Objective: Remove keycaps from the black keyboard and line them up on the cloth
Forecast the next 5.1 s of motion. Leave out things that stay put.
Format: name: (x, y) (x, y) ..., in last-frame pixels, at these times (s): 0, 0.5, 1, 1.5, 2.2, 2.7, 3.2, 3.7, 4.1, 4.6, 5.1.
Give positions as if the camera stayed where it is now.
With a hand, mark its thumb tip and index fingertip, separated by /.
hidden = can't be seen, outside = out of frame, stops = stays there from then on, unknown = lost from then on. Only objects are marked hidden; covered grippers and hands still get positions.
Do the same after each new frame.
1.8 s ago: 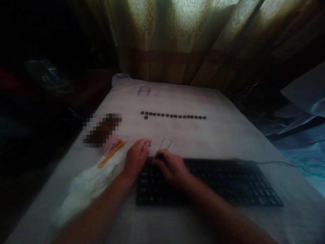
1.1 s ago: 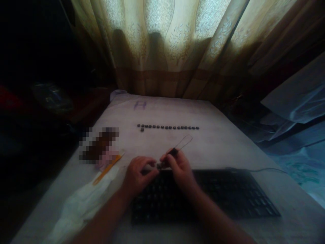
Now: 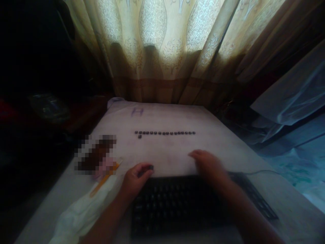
wire keycap puller with black handle: (187, 161) (197, 160) stops
black keycap: (151, 167) (146, 162) (140, 159) (141, 158) (144, 141) (145, 139) (148, 140) (148, 139) (149, 141) (148, 143) (146, 141)
left hand: (151, 171)/(151, 166) (146, 165)/(149, 160) (133, 161)/(133, 161) (129, 158)/(130, 157) (130, 158)/(131, 157) (132, 158)/(132, 157) stops
right hand: (194, 159)/(186, 160) (150, 166)/(146, 165) (150, 149)/(147, 149) (145, 160)/(143, 158) (147, 142)/(149, 144) (148, 142)/(147, 138) (151, 137)/(154, 141) (151, 141)/(148, 140) (152, 144)/(150, 142) (152, 144)/(150, 143) (148, 140)/(147, 141)

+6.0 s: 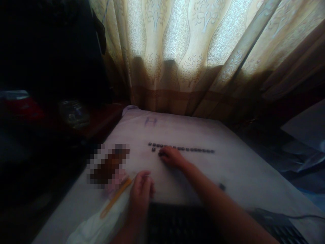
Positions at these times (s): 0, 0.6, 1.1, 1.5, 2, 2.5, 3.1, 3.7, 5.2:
wire keycap puller with black handle: (222, 187) (222, 187) (222, 187) (222, 187) (222, 187) (222, 187) (222, 187) (229, 190) (230, 211)
right hand: (162, 156)/(160, 153) (160, 153)/(159, 151) (160, 152)/(158, 149) (155, 152)/(155, 147) (155, 153)/(154, 151) (158, 154)/(158, 152) (161, 153)/(160, 149) (234, 180)/(219, 176) (194, 198)/(192, 191)

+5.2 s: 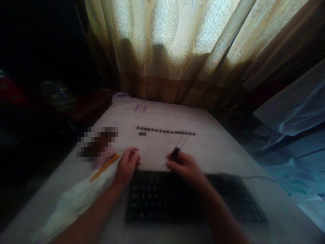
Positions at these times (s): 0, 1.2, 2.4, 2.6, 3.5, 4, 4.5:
wire keycap puller with black handle: (176, 152) (154, 175) (169, 162) (168, 164) hidden hidden hidden
black keycap: hidden hidden (155, 171) (154, 170) (152, 163) stops
left hand: (138, 153)/(138, 150) (139, 158)/(144, 154) (157, 176)/(155, 165) (155, 173)/(154, 169) (150, 164)/(152, 159) (151, 167)/(153, 163) (150, 166)/(154, 162)
right hand: (167, 163)/(167, 159) (153, 179)/(149, 181) (162, 165)/(160, 166) (160, 167)/(156, 168) (177, 177)/(169, 182) (160, 170)/(153, 162) (156, 166)/(153, 163)

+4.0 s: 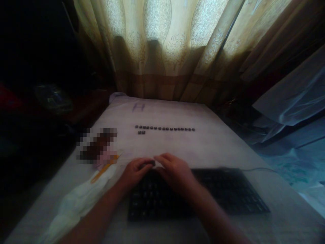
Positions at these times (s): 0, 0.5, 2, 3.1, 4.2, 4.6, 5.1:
wire keycap puller with black handle: hidden hidden hidden hidden (161, 155) (169, 156) (164, 164)
black keycap: (153, 163) (152, 162) (147, 132) stops
left hand: (151, 166)/(153, 161) (150, 165)/(154, 160) (139, 152)/(142, 152) (141, 153)/(143, 152) (152, 166)/(153, 168) (152, 165)/(153, 165) (147, 158)/(150, 160)
right hand: (160, 168)/(153, 160) (156, 165)/(153, 161) (149, 134)/(148, 131) (175, 173)/(171, 170) (166, 158)/(164, 154) (164, 161)/(162, 161) (160, 170)/(158, 170)

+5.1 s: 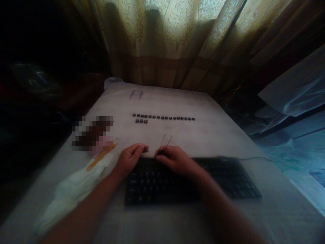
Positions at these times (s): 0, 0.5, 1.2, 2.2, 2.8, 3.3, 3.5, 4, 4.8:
wire keycap puller with black handle: (161, 152) (159, 156) (171, 143) (167, 156) hidden hidden hidden hidden hidden
black keycap: hidden hidden (160, 156) (148, 149) (148, 150) (150, 153) (148, 150) (150, 128) (148, 123)
left hand: (144, 147)/(148, 148) (147, 152)/(150, 150) (148, 154)/(150, 151) (147, 152)/(149, 147) (147, 152)/(149, 147) (148, 155)/(152, 149) (146, 152)/(150, 146) (142, 148)/(140, 137) (142, 148)/(142, 138)
right hand: (157, 158)/(155, 159) (155, 161)/(153, 162) (166, 144)/(165, 147) (163, 154)/(157, 152) (165, 158)/(155, 155) (153, 155)/(148, 151) (150, 153)/(147, 149) (151, 131)/(150, 131) (151, 123)/(150, 123)

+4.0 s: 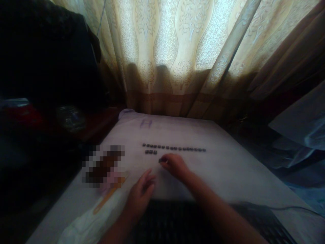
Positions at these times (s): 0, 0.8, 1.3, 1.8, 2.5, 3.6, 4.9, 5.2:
wire keycap puller with black handle: hidden hidden hidden hidden hidden (192, 191) (180, 202) (183, 204)
black keycap: (161, 161) (159, 153) stops
right hand: (162, 163)/(161, 163) (161, 154)/(160, 153) (161, 154)/(161, 153) (165, 154)/(163, 151) (187, 216)/(182, 217) (184, 202)/(184, 198) (176, 211)/(173, 212) (177, 211)/(175, 214)

